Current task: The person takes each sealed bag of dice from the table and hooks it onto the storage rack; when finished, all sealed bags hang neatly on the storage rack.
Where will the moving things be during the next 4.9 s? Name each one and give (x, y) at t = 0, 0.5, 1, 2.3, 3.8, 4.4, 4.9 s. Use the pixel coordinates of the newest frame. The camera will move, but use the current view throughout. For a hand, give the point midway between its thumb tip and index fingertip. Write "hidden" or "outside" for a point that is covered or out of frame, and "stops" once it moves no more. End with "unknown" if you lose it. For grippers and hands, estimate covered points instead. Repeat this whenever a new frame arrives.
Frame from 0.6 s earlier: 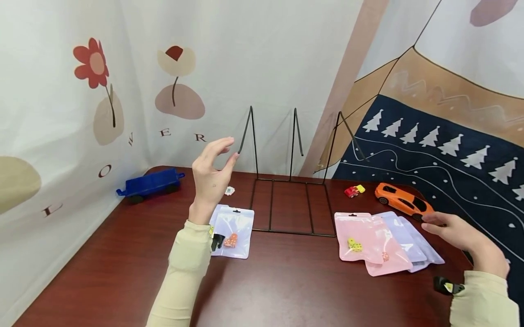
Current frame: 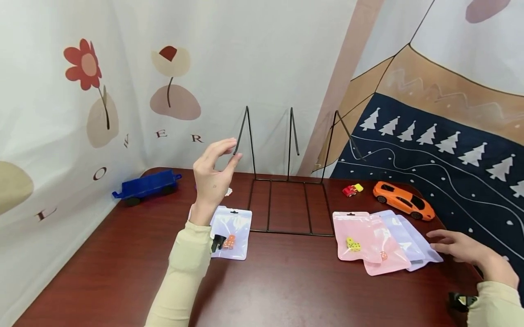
purple bag with yellow dice: (404, 240) (407, 239) (418, 240) (421, 178) (397, 184) (384, 189) (374, 192)
right hand: (423, 242) (421, 246) (432, 249) (431, 199) (402, 205) (390, 207) (385, 208)

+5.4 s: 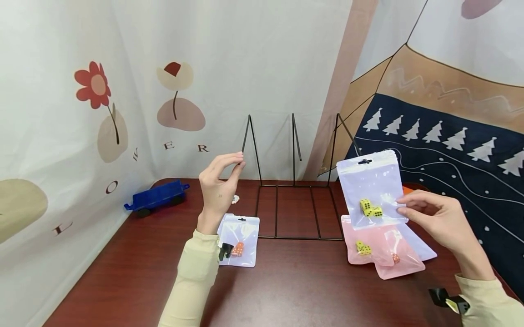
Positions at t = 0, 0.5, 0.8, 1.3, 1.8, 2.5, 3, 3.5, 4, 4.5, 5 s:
purple bag with yellow dice: (372, 189) (366, 184) (363, 181) (360, 175) (353, 166) (347, 153) (342, 149) (343, 148) (345, 146) (340, 143) (340, 143)
right hand: (393, 207) (384, 204) (378, 200) (372, 194) (364, 185) (355, 171) (350, 164) (349, 163) (355, 164) (364, 163) (370, 169)

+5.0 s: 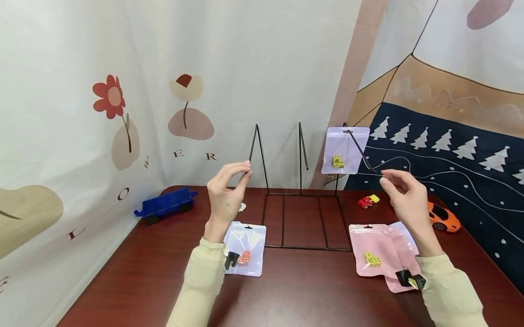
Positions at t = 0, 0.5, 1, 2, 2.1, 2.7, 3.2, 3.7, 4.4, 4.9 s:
purple bag with orange dice: (407, 237) (407, 237) (407, 237) (407, 237) (407, 237) (421, 244) (423, 241) (424, 235) (422, 212) (413, 205)
right hand: (377, 176) (395, 192) (407, 213) (417, 242) (419, 245) (421, 249) (422, 244) (427, 238) (435, 217) (431, 213)

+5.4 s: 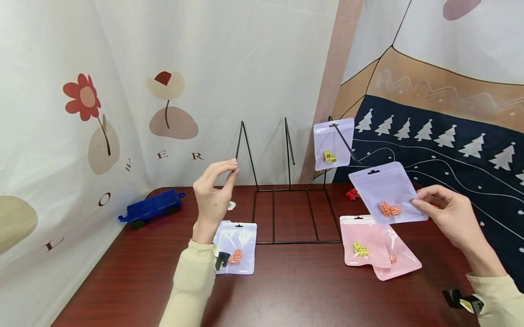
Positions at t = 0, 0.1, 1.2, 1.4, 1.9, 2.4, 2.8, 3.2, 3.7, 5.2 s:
purple bag with orange dice: (387, 193) (385, 194) (364, 192) (361, 190) (357, 186) (347, 178) (344, 170) (343, 161) (341, 155) (337, 147)
right hand: (409, 200) (406, 201) (383, 203) (380, 202) (375, 199) (364, 189) (359, 181) (358, 173) (354, 166) (350, 163)

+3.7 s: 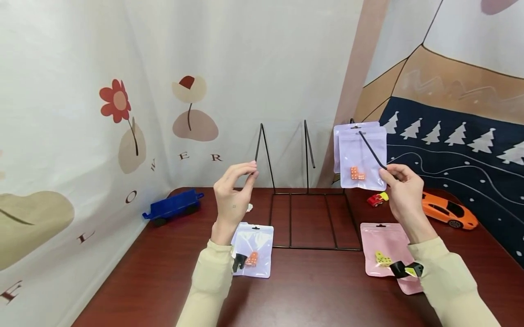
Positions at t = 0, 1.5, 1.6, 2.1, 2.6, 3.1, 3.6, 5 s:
purple bag with orange dice: (363, 158) (358, 150) (357, 151) (353, 149) stops
pink bag with orange dice: (410, 278) (410, 278) (410, 278) (410, 278) (410, 278) (410, 278) (410, 278) (402, 258)
right hand: (377, 171) (372, 167) (374, 165) (388, 168) (386, 190) (397, 219) (404, 235) (423, 261)

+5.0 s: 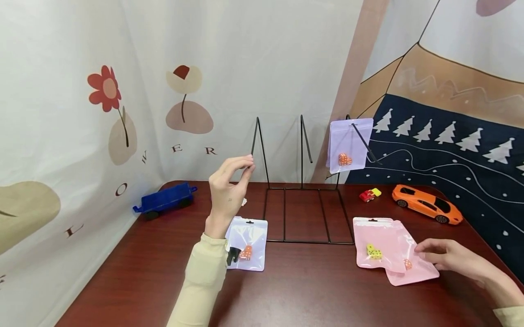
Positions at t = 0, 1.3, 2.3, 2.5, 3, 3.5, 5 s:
pink bag with orange dice: (406, 253) (414, 230) (385, 222) (373, 231) hidden hidden (301, 189)
right hand: (412, 255) (423, 233) (401, 227) (394, 226) (374, 222) (356, 218) (329, 199)

